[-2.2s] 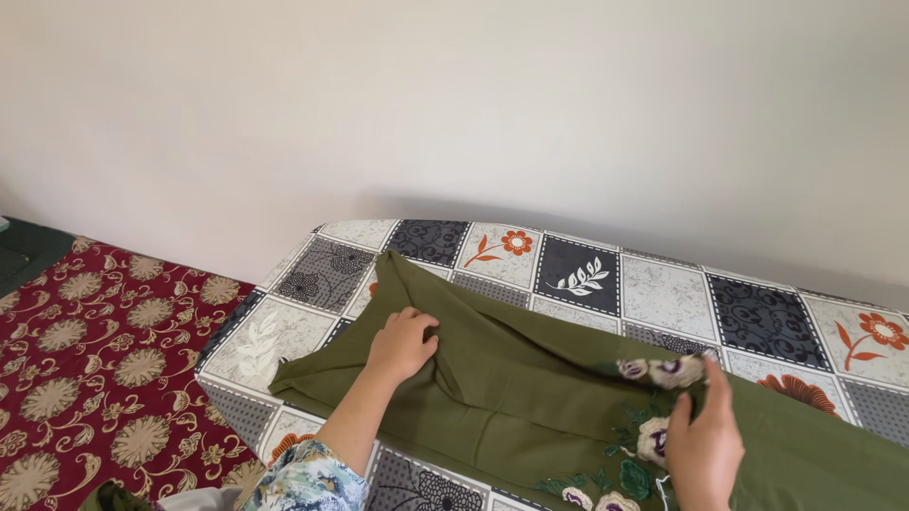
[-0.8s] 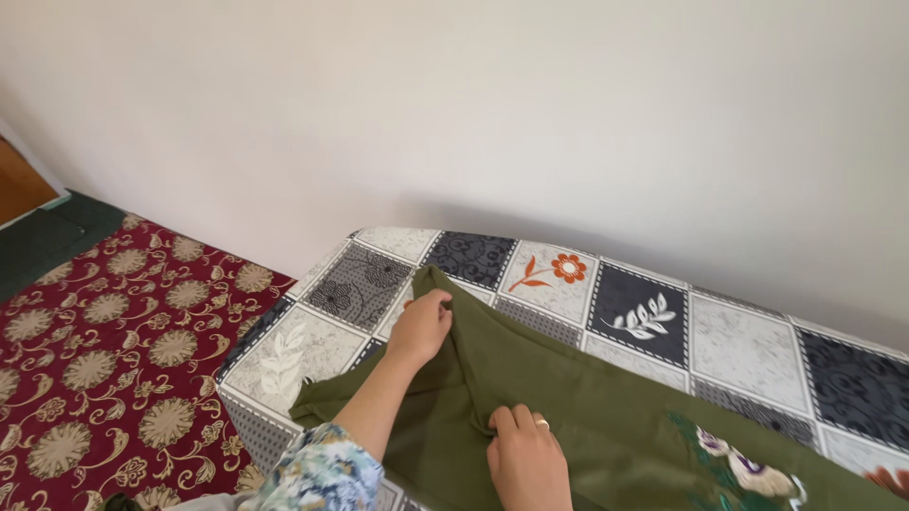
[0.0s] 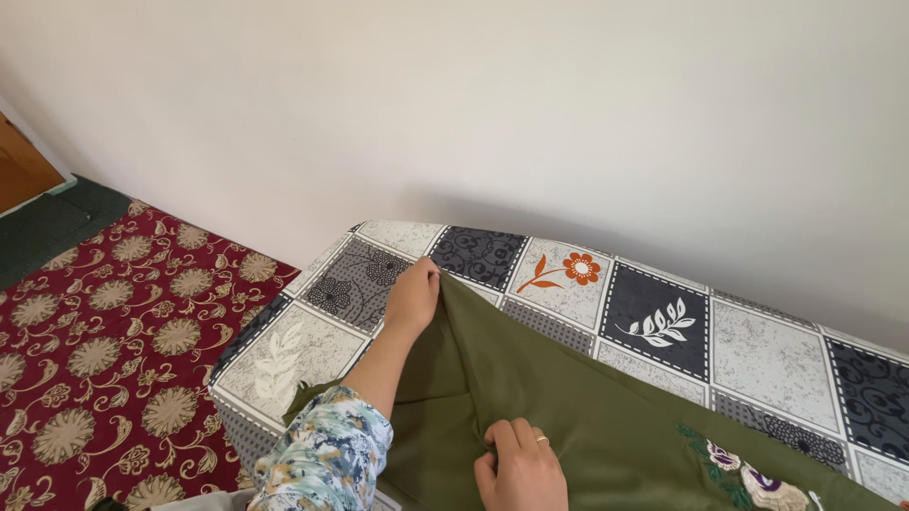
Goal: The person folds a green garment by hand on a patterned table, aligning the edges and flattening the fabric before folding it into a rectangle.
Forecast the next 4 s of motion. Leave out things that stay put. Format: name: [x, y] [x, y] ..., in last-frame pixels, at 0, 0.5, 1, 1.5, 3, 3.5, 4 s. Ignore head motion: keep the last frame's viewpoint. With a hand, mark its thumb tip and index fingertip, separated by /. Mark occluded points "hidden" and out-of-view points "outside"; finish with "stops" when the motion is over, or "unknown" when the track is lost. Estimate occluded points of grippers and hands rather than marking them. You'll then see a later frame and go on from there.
left hand: [431, 274]/[437, 283] [415, 275]/[425, 283] [444, 297]/[434, 284] [440, 313]/[429, 279] [440, 342]/[430, 309] [478, 333]/[462, 306] [437, 315]/[426, 286]
right hand: [501, 459]/[494, 447] [479, 477]/[473, 467] [482, 444]/[496, 452] [467, 426]/[482, 436] [465, 418]/[477, 371] [429, 439]/[433, 403] [500, 392]/[532, 357]

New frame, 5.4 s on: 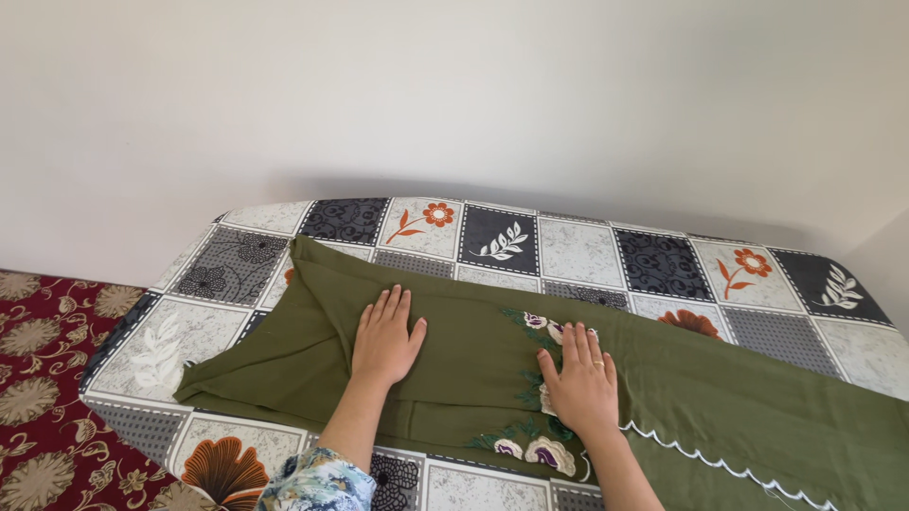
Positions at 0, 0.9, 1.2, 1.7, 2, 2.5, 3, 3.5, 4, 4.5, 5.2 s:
green embroidered garment with white scalloped trim: [547, 376] [547, 391] [545, 391] [545, 393] [552, 392] [486, 373] [429, 373] [419, 364] [416, 372] [413, 367] [422, 365]
left hand: [422, 319]/[405, 291] [554, 355]/[543, 325] [564, 359]/[553, 326] [586, 375]/[571, 327] [594, 393]/[581, 338] [490, 348]/[491, 318] [324, 361]/[334, 329] [304, 372]/[312, 339] [286, 371]/[297, 334] [299, 368]/[301, 336] [311, 367]/[293, 350]
right hand: [542, 353]/[570, 325] [738, 407]/[769, 384] [887, 457]/[905, 441] outside outside/[884, 412] [624, 287]/[628, 273] [421, 300]/[426, 278] [349, 301]/[382, 285] [323, 322]/[349, 302] [411, 362]/[409, 338] [576, 400]/[596, 397]

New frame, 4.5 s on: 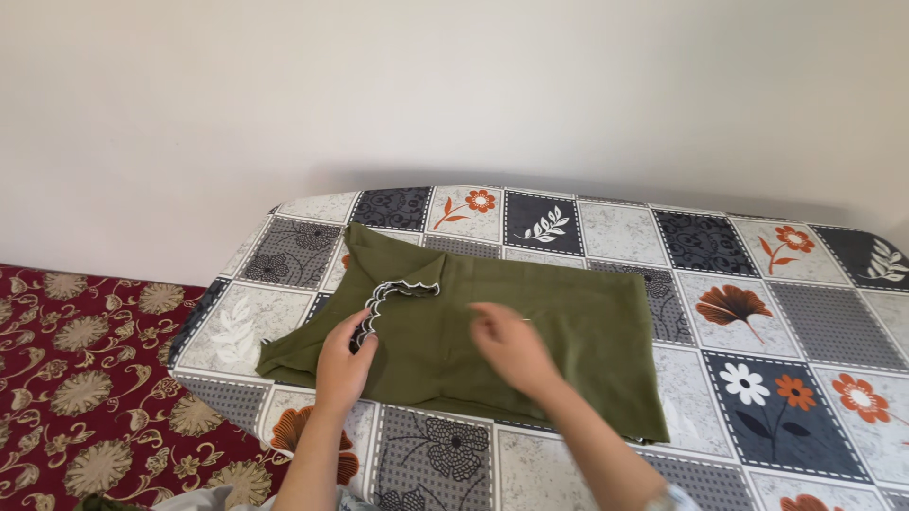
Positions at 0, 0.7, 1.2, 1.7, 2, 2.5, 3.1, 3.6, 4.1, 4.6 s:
green embroidered garment with white scalloped trim: [476, 338] [484, 336] [481, 336] [484, 335] [481, 340] [473, 339] [477, 340] [482, 336] [483, 334] [528, 350]
left hand: [372, 338]/[370, 309] [378, 340]/[360, 324] [357, 343]/[356, 309] [505, 332]/[502, 304] [453, 303]/[445, 276] [430, 277]/[422, 252] [433, 300]/[422, 276] [445, 312]/[436, 285] [479, 322]/[472, 296] [525, 332]/[513, 301]
right hand: [479, 330]/[473, 309] [637, 365]/[653, 364] [652, 387]/[664, 372] [524, 341]/[533, 306] [578, 306]/[600, 285] [595, 305]/[618, 283] [602, 307]/[616, 285] [621, 370]/[655, 334] [623, 341]/[631, 338] [678, 359]/[678, 352]

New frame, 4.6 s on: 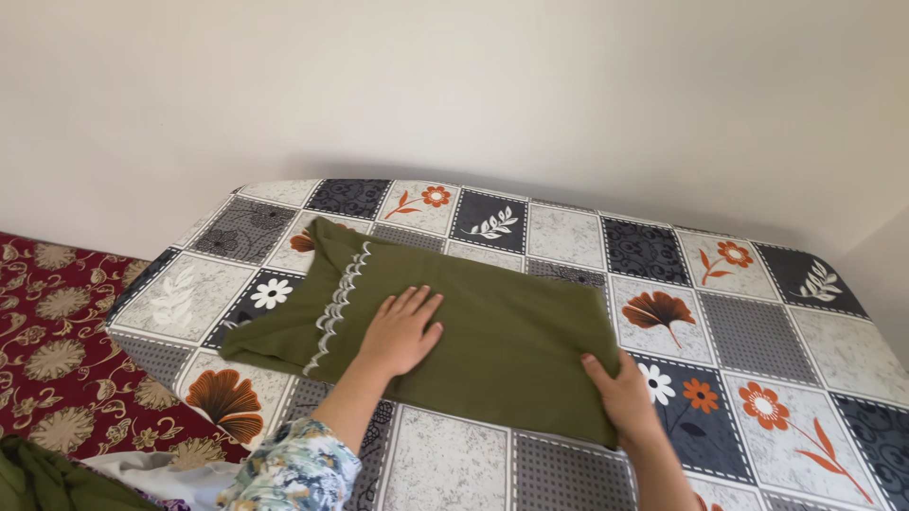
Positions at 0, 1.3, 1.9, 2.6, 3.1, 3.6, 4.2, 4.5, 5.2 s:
green embroidered garment with white scalloped trim: [447, 341] [505, 367] [481, 358] [465, 364] [475, 368] stops
left hand: [445, 323]/[441, 294] [489, 309]/[495, 309] [435, 302]/[450, 273] [412, 291]/[415, 265] [429, 298]/[417, 267] [424, 285]/[434, 248] [474, 318]/[475, 294] [469, 315]/[473, 293] [447, 317]/[452, 295]
right hand: [586, 358]/[593, 354] [459, 358]/[478, 311] [410, 357]/[412, 305] [442, 345]/[460, 304] [549, 343]/[575, 324] [561, 313]/[580, 305] [464, 415]/[476, 362] [485, 507]/[475, 456] [533, 351]/[523, 349]

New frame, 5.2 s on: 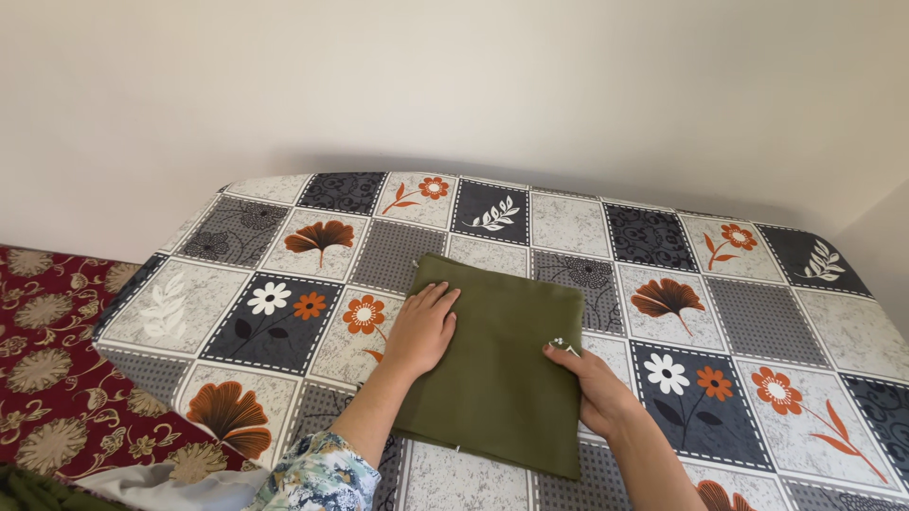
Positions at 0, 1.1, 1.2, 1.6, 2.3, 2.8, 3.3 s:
green embroidered garment with white scalloped trim: [486, 362] [480, 312] [460, 337] [454, 378] [456, 377] [435, 371] [433, 365]
left hand: [453, 314]/[456, 291] [404, 257]/[459, 288] [378, 262]/[437, 286] [392, 288]/[393, 283] [379, 287]/[377, 279] [354, 304]/[341, 289] [353, 322]/[360, 320]
right hand: [546, 348]/[534, 345] [514, 372]/[443, 344] [498, 405]/[429, 383] [489, 376]/[483, 334] [495, 311]/[514, 318] [506, 277]/[519, 244] [479, 331]/[480, 324]

